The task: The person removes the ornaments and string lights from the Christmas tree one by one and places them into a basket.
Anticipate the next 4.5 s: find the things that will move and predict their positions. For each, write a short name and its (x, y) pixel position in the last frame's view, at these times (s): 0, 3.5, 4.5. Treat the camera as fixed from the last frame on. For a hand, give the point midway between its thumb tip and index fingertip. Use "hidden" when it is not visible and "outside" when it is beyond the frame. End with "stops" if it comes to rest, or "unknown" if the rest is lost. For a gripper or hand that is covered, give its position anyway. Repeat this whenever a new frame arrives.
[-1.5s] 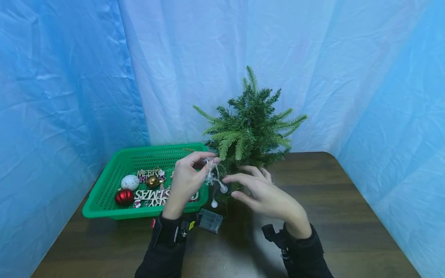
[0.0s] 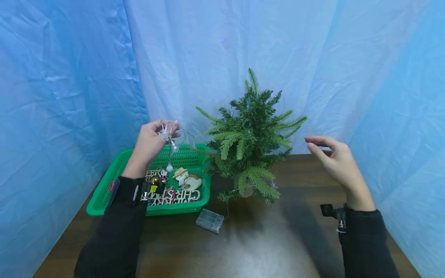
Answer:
string lights with battery box: (168, 137) (201, 144) (189, 119)
left hand: (178, 125) (197, 144) (186, 113)
right hand: (303, 142) (262, 157) (286, 138)

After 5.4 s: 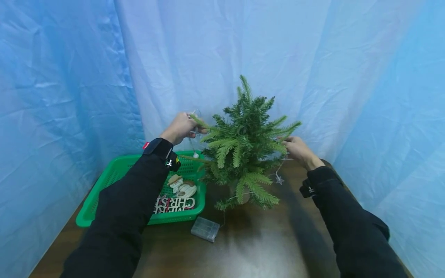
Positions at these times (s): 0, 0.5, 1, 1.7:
string lights with battery box: (196, 127) (205, 129) (205, 122) (206, 111)
left hand: (203, 124) (208, 129) (206, 126) (210, 117)
right hand: (278, 140) (282, 142) (275, 126) (274, 120)

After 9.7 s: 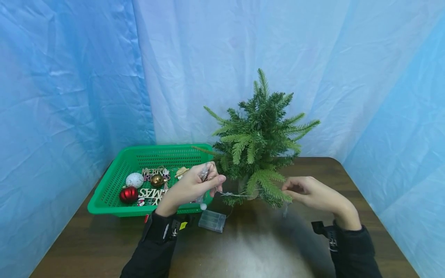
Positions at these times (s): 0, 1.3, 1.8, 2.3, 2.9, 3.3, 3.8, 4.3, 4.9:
string lights with battery box: (207, 182) (237, 196) (235, 193) (228, 186) (225, 186) (219, 187) (217, 191) (207, 194) (224, 204)
left hand: (213, 180) (246, 199) (243, 197) (231, 191) (229, 190) (222, 190) (211, 180) (214, 178) (234, 215)
right hand: (280, 193) (273, 192) (271, 195) (284, 201) (293, 186) (286, 201) (278, 210) (269, 210) (257, 203)

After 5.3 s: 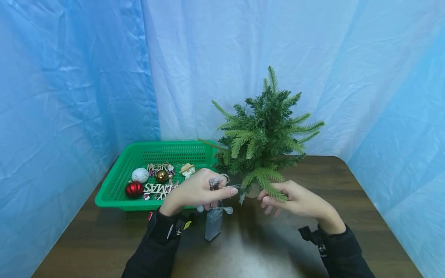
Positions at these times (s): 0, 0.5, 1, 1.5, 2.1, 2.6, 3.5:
string lights with battery box: (218, 193) (196, 170) (177, 136) (174, 136) (175, 151) (175, 160) (168, 174)
left hand: (221, 193) (203, 165) (184, 129) (180, 129) (181, 145) (183, 157) (179, 171)
right hand: (261, 201) (253, 221) (222, 222) (194, 210) stops

